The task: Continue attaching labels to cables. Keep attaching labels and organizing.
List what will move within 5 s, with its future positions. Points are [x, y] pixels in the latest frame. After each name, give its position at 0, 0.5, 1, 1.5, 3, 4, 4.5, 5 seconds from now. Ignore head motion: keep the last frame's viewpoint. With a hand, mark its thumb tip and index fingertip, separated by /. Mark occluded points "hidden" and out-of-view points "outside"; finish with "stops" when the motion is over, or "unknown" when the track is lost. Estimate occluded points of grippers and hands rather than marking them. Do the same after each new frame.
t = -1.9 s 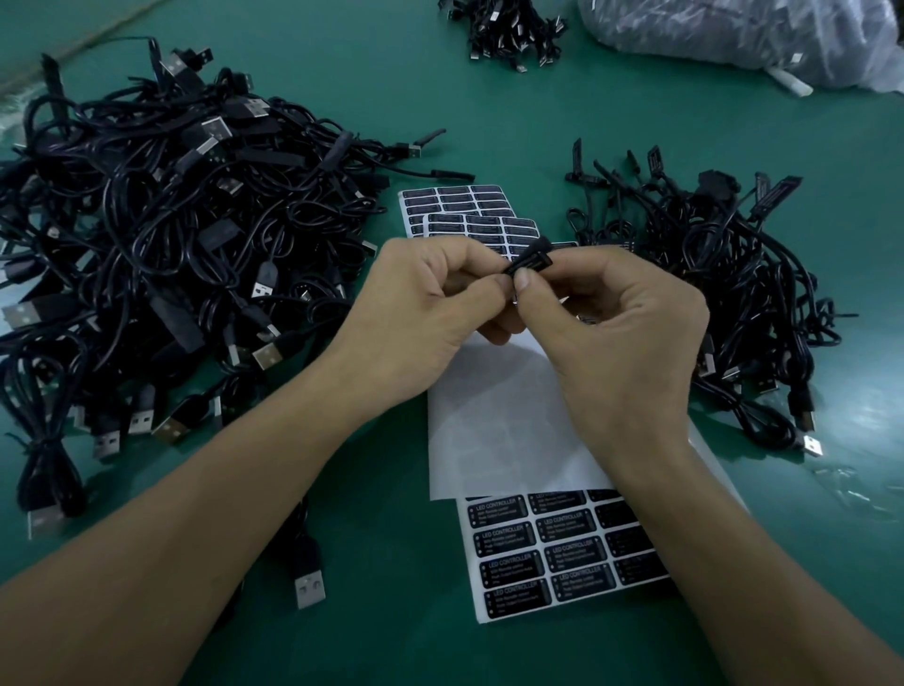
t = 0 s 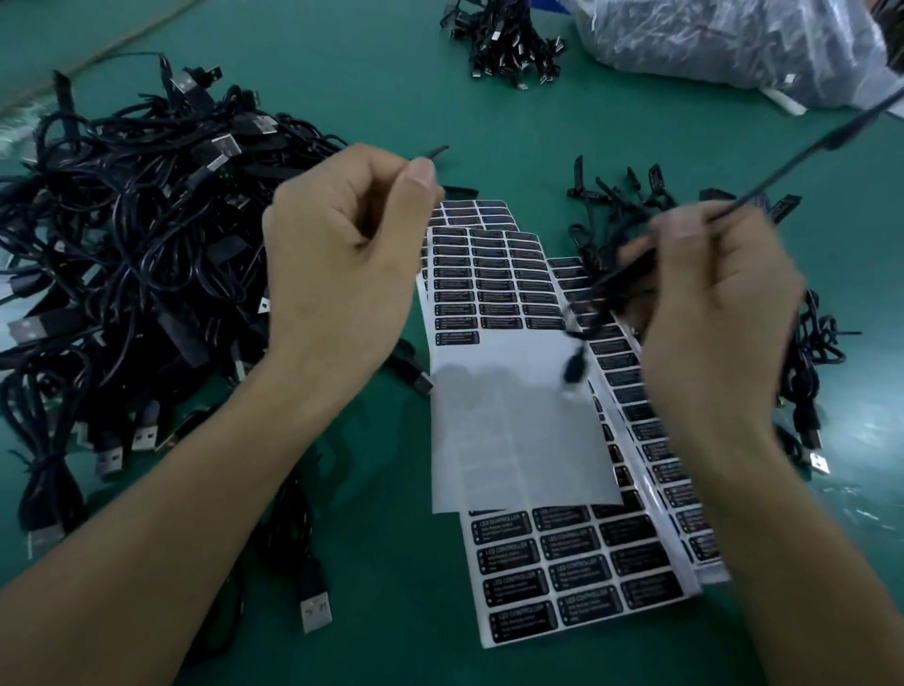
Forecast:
black USB cable: [643, 266] [760, 260] [730, 267] hidden hidden hidden hidden hidden
black USB cable: [401, 365] [397, 348] [425, 237] [474, 232] [524, 301] [482, 280] stops
partly used label sheet: [506, 361] [506, 361] [506, 361] [506, 361] [506, 361] [543, 346] [546, 335] [545, 328]
small black label: [456, 338] [456, 338] [456, 338] [456, 338] hidden [491, 341] [498, 347] hidden
left hand: [414, 168]/[416, 211] [443, 390]/[453, 344] [459, 249]/[456, 244] [407, 156]/[395, 147] [508, 278]/[518, 337] [488, 296]/[479, 322] [539, 364]/[466, 320] [527, 344]/[467, 326]
right hand: [682, 213]/[649, 226] [735, 235]/[842, 187] [502, 318]/[506, 266] [497, 301]/[521, 286] [534, 309]/[534, 263] [543, 324]/[584, 244] [525, 340]/[538, 307] [523, 338]/[538, 313]

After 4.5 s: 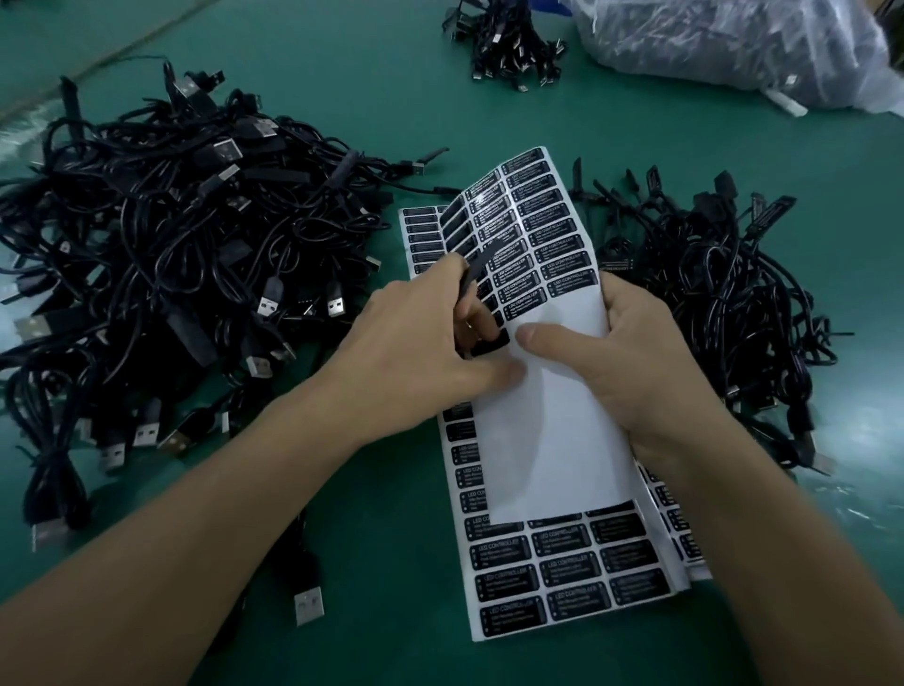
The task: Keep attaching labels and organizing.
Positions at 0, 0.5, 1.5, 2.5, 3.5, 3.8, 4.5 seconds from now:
black USB cable: [473, 276] [472, 280] [455, 275] [422, 248] [460, 244] [500, 269] [517, 290]
partly used label sheet: [537, 332] [537, 326] [537, 321] [527, 344] [533, 352] stops
small black label: [490, 344] hidden hidden [490, 316] [536, 280] [551, 261] [536, 273]
left hand: [532, 361]/[459, 317] [520, 341]/[460, 324] [514, 333]/[445, 316] [484, 307]/[414, 294] [443, 255]/[446, 303] [501, 277]/[510, 302] [530, 323]/[523, 299]
right hand: [518, 337]/[532, 305] [517, 335]/[531, 311] [521, 332]/[529, 304] [517, 348]/[577, 255] [534, 285]/[529, 290] [545, 274]/[545, 278] [537, 280]/[532, 280]

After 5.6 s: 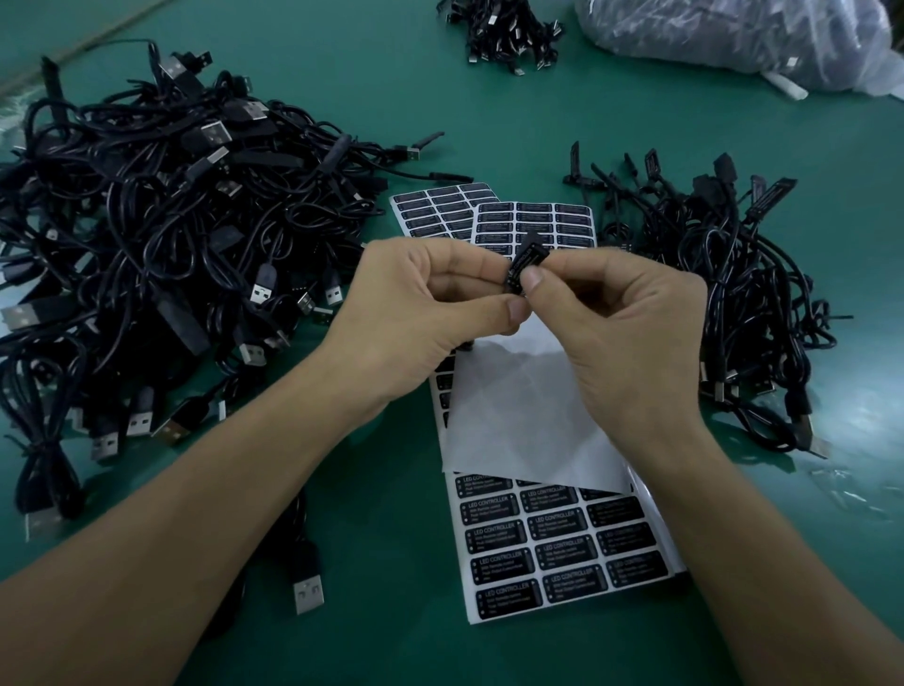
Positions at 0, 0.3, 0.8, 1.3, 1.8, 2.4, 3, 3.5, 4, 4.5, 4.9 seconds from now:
black USB cable: [517, 276] [516, 278] [511, 278] [513, 270] [512, 267] [515, 271] [507, 284] [504, 282] [508, 280] [520, 279] [488, 265]
small black label: [527, 263] [529, 264] [528, 258] [528, 252] [532, 251] [530, 254] [526, 255] [521, 257] [525, 256] [527, 275] [520, 226]
left hand: [529, 317]/[524, 282] [522, 321]/[521, 283] [500, 283]/[508, 279] [505, 281]/[512, 270] [511, 291]/[520, 258] [512, 292]/[525, 269] [505, 279]/[520, 272] [498, 281]/[517, 277] [495, 283]/[512, 277] [535, 287]/[528, 290] [521, 231]/[506, 228]
right hand: [525, 267]/[526, 259] [528, 272]/[528, 265] [527, 271]/[525, 264] [525, 262]/[524, 264] [534, 256]/[524, 270] [525, 261]/[522, 268] [524, 268]/[522, 263] [519, 267]/[521, 256] [518, 266]/[571, 213] [552, 235]/[526, 254] [448, 329]/[466, 303]

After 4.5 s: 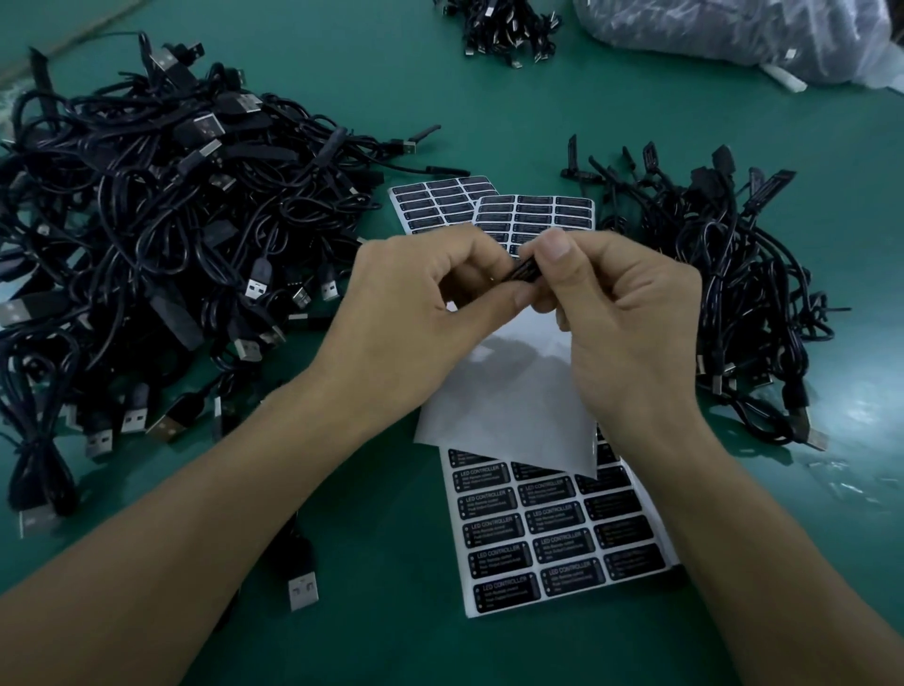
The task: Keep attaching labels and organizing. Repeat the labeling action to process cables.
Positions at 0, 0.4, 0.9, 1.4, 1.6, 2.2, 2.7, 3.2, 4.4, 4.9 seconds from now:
black USB cable: [517, 273] [484, 260] [457, 286] [643, 229] [732, 219] [761, 243] hidden hidden hidden hidden
black USB cable: [290, 540] [290, 540] [290, 540] [290, 540] [290, 540] [272, 494] [292, 417] [438, 264] [454, 240] [462, 253]
partly used label sheet: [520, 334] [520, 334] [520, 334] [520, 334] [520, 334] [520, 334] [520, 334] [520, 334] [487, 333] [467, 347]
small black label: [524, 269] [516, 219] [456, 155] hidden hidden hidden hidden hidden hidden hidden
small black label: hidden hidden hidden [553, 296] [553, 296] [553, 296] [553, 296] hidden [501, 273] [494, 293]
left hand: [532, 282]/[524, 284] [517, 224]/[502, 222] [478, 173]/[491, 140] [381, 163]/[412, 184] [380, 245]/[377, 224] [369, 284]/[351, 282] [429, 180]/[424, 195] [482, 269]/[514, 234] [464, 253]/[470, 262] [458, 285]/[488, 288]
right hand: [548, 229]/[522, 248] [445, 325]/[463, 298] [427, 315]/[424, 312] [648, 185]/[650, 199] [715, 195]/[709, 198] [569, 298]/[586, 265] [660, 257]/[674, 207] [486, 277]/[490, 239] [497, 315]/[524, 230] [511, 302]/[530, 275]

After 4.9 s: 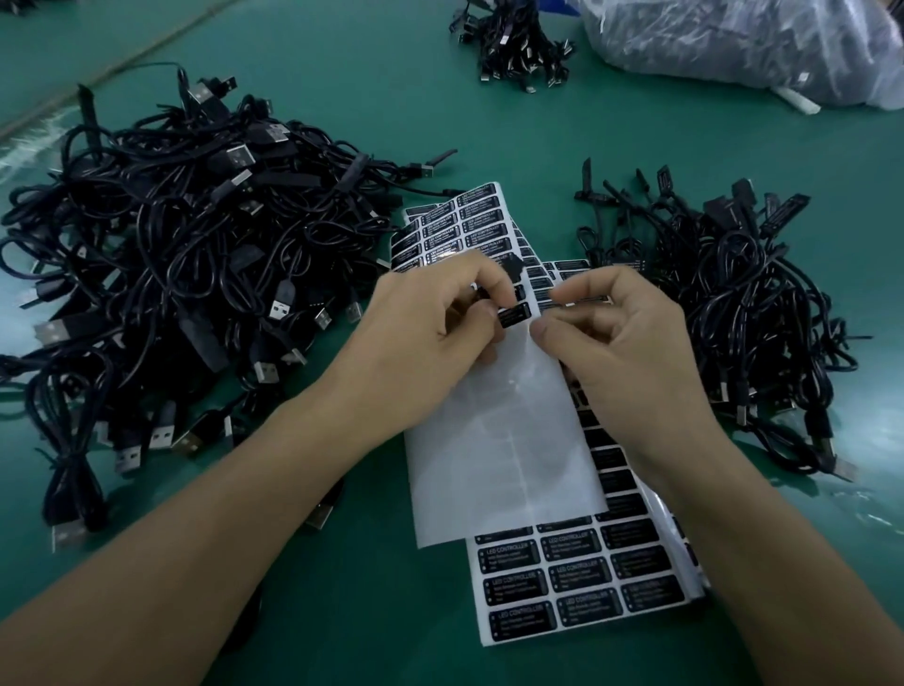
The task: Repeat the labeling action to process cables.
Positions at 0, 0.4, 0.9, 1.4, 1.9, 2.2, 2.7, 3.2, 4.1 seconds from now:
black USB cable: [487, 280] [483, 288] [487, 292] [461, 279] [481, 285] [478, 284] [482, 281] [487, 281] [508, 292]
partly used label sheet: [487, 368] [480, 383] [478, 388] [474, 391] [510, 396] stops
small black label: [513, 314] [508, 319] [514, 311] [499, 317] [521, 313] [523, 310] [531, 290] [531, 294] [548, 270]
left hand: [477, 306]/[507, 310] [515, 328]/[510, 328] [511, 321]/[515, 332] [487, 291]/[492, 313] [511, 303]/[523, 321] [513, 296]/[526, 314] [507, 306]/[511, 324] [507, 310]/[512, 332] [509, 304]/[507, 277]
right hand: [529, 323]/[548, 297] [527, 322]/[553, 306] [525, 321]/[552, 309] [534, 355]/[547, 346] [491, 333]/[516, 330] [521, 312]/[511, 321] [536, 293]/[529, 287] [536, 295]/[532, 302] [548, 281]/[546, 278]

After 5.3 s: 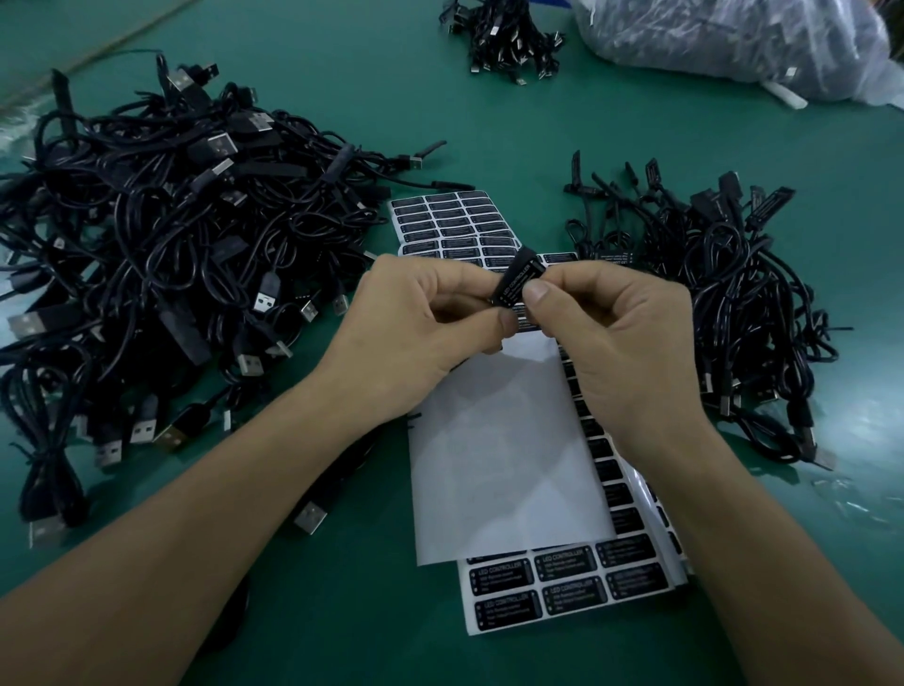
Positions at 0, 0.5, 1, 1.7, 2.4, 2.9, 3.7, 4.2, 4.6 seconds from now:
black USB cable: [501, 294] [500, 301] [502, 302] [502, 302] [504, 298] [514, 288] [487, 327] [758, 230] [732, 254]
small black label: [520, 281] [516, 284] [519, 282] [516, 285] [521, 280] [481, 255] [408, 210] hidden hidden
left hand: [515, 321]/[527, 294] [510, 324]/[523, 301] [513, 320]/[520, 311] [501, 316]/[517, 323] [497, 311]/[516, 316] [521, 298]/[514, 327] [393, 171]/[390, 195] [340, 153]/[370, 206] [316, 223]/[356, 203]
right hand: [526, 286]/[522, 294] [521, 286]/[519, 294] [525, 286]/[518, 291] [518, 287]/[516, 291] [516, 281]/[536, 302] [529, 268]/[517, 290] [458, 335]/[473, 323] [718, 206]/[746, 170] [496, 316]/[493, 293]

